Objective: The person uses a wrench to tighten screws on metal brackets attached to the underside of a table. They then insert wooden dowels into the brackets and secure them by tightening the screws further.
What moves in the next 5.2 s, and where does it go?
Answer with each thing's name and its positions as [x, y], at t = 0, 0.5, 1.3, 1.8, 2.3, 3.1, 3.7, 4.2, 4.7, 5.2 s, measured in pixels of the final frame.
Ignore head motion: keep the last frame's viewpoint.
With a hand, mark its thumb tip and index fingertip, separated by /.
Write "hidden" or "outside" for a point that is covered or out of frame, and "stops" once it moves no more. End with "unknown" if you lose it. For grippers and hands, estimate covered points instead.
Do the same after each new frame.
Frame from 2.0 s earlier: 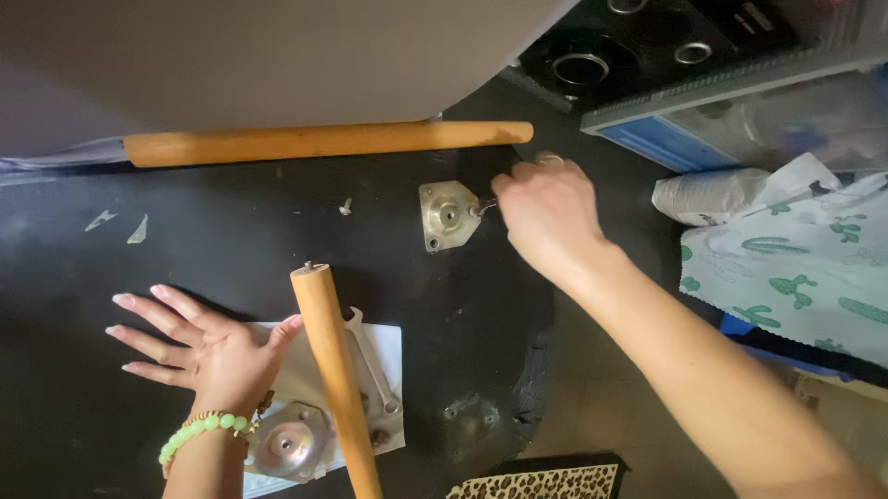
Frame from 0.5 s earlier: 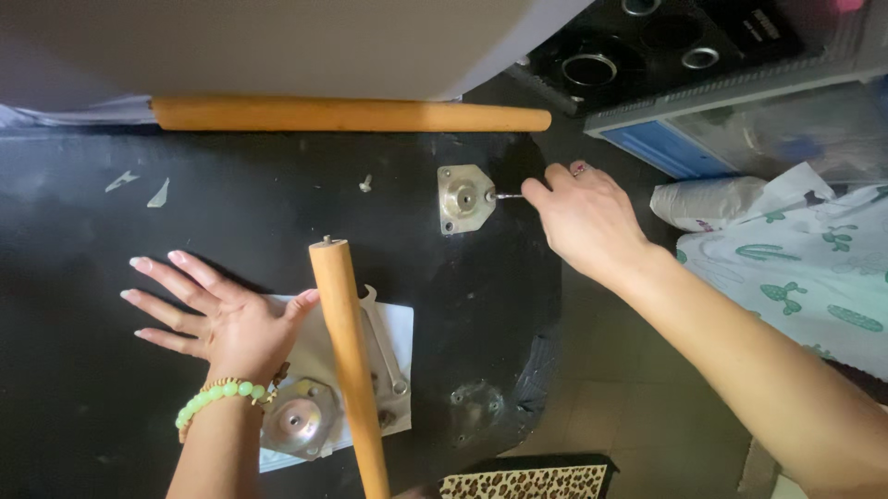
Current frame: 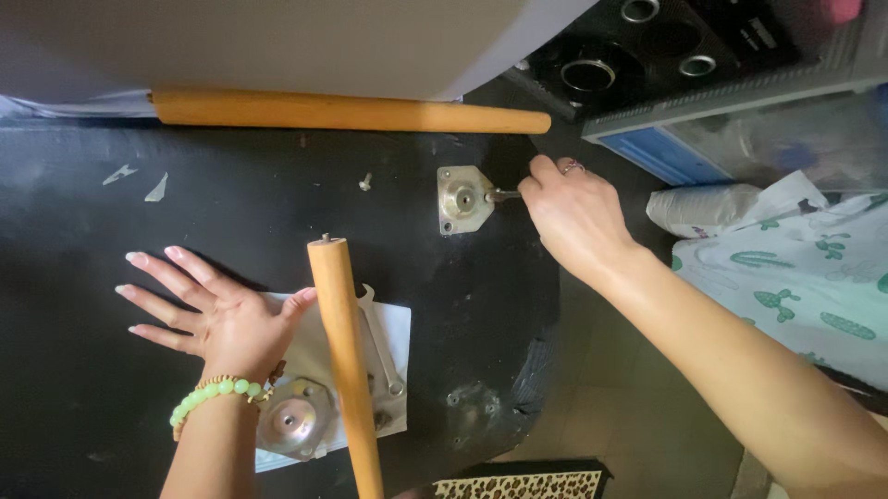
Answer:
small silver wrench: [516, 194] [539, 204] [500, 229] [521, 210] [522, 236] [511, 225] [527, 193] [518, 173] [459, 241] [501, 247]
right hand: [552, 210]/[538, 195] [554, 225]/[552, 205] [506, 237]/[499, 226] [524, 215]/[513, 199] [528, 245]/[526, 222] [515, 240]/[515, 218] [543, 195]/[529, 187] [537, 164]/[516, 168] [486, 231]/[483, 228] [499, 267]/[501, 249]

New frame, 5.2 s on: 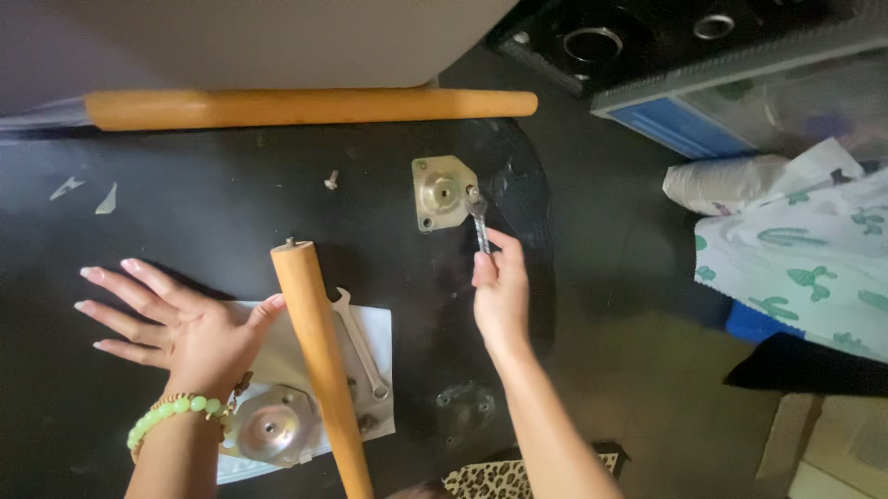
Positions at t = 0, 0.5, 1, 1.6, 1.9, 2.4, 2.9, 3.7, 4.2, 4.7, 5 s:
small silver wrench: [483, 238] [481, 217] [526, 164] [476, 189] [340, 199] [464, 186] [435, 205] [455, 183] [444, 143] [440, 156] [438, 165]
small silver screw: [472, 191] [469, 185] [487, 170] [441, 192] [408, 208] [326, 248] stops
right hand: [481, 260]/[484, 241] [482, 232]/[485, 216] [510, 178]/[518, 171] [452, 187]/[461, 178] [332, 204]/[341, 192] [460, 205]/[467, 188] [443, 217]/[439, 191] [468, 188]/[454, 174] [470, 137]/[443, 134] [401, 167]/[408, 165] [456, 173]/[443, 159]

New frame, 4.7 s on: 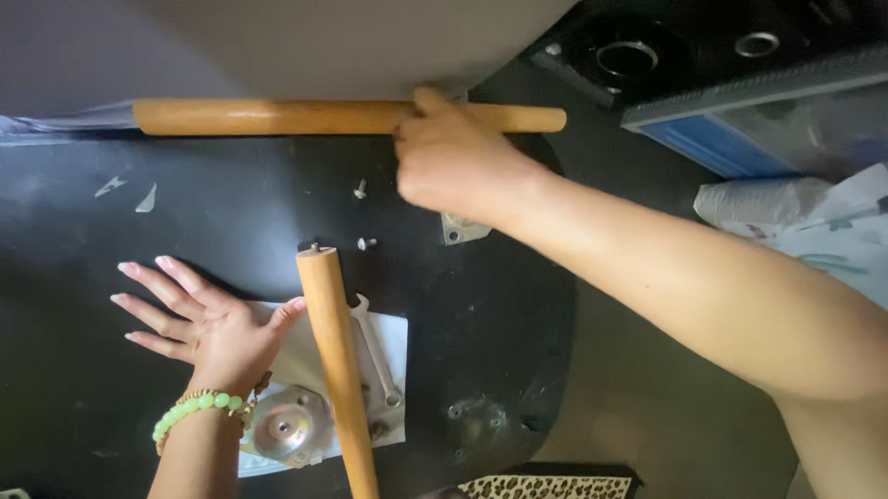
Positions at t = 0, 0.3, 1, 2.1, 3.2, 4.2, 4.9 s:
small silver wrench: [473, 168] [471, 178] [450, 221] [468, 213] [485, 179] [445, 215] [463, 201]
right hand: [433, 176]/[439, 174] [489, 187]/[477, 172] [448, 238]/[454, 210] [478, 222]/[477, 203] [495, 175]/[484, 169] [443, 235]/[449, 198] [461, 212]/[458, 190]

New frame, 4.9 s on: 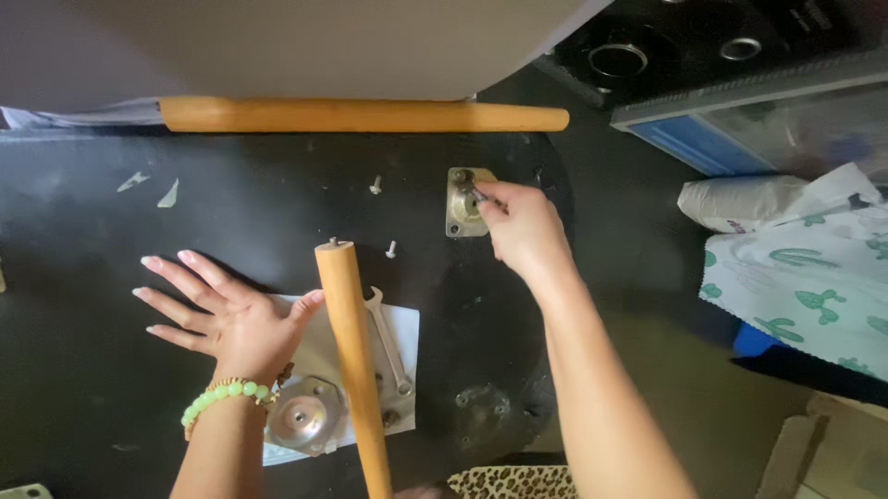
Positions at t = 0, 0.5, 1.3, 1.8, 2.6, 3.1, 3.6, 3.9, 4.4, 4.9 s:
small silver wrench: [483, 197] [492, 180] [477, 201] [468, 214] [464, 212] [479, 204] [494, 177] [481, 157] [502, 180] [477, 207]
right hand: [482, 207]/[477, 187] [498, 188]/[484, 171] [485, 173]/[473, 163] [473, 228]/[468, 204] [470, 223]/[463, 202] [488, 211]/[475, 196] [511, 176]/[492, 173] [500, 152]/[476, 151] [518, 174]/[489, 165] [484, 215]/[472, 200]

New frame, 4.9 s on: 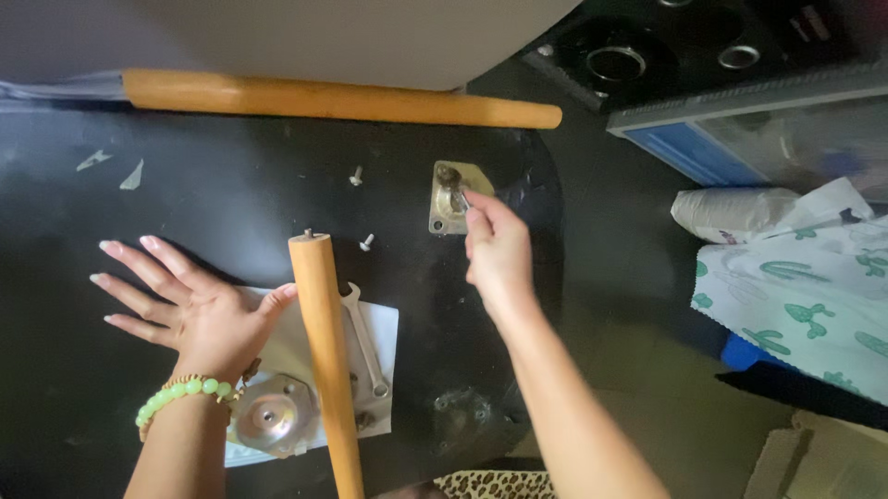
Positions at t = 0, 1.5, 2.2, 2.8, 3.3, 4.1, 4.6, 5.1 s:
small silver wrench: [465, 202] [462, 161] [478, 168] [477, 152] [477, 156] [479, 162] [474, 159] [483, 164]
left hand: [304, 289]/[142, 243] [299, 300]/[138, 256] [291, 301]/[126, 254] [283, 301]/[116, 258] [282, 302]/[113, 255] [287, 301]/[118, 254] [284, 299]/[115, 254] [282, 308]/[110, 263]
right hand: [472, 211]/[461, 195] [481, 148]/[479, 153] [486, 164]/[473, 167] [497, 158]/[474, 149] [474, 149]/[471, 152] [493, 163]/[480, 163] [496, 158]/[472, 154] [472, 154]/[469, 155]

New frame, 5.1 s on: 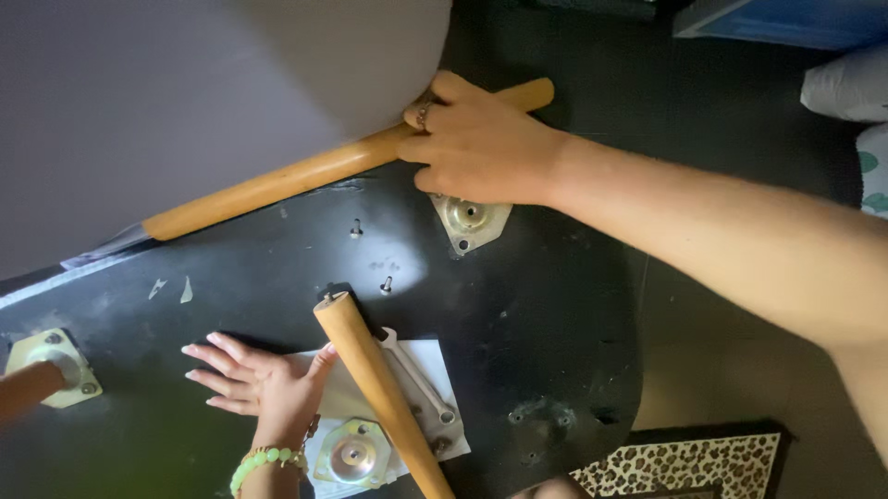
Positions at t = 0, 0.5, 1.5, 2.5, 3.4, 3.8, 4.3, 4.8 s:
small silver wrench: [474, 178] [486, 180] hidden [466, 183] [492, 196] [476, 196] [460, 179] [464, 184]
right hand: [446, 178]/[447, 179] [493, 179]/[483, 173] [347, 237]/[344, 210] [493, 180]/[464, 182] [504, 194]/[487, 181] [480, 200]/[468, 190] [489, 176]/[459, 175] [450, 179]/[448, 183]

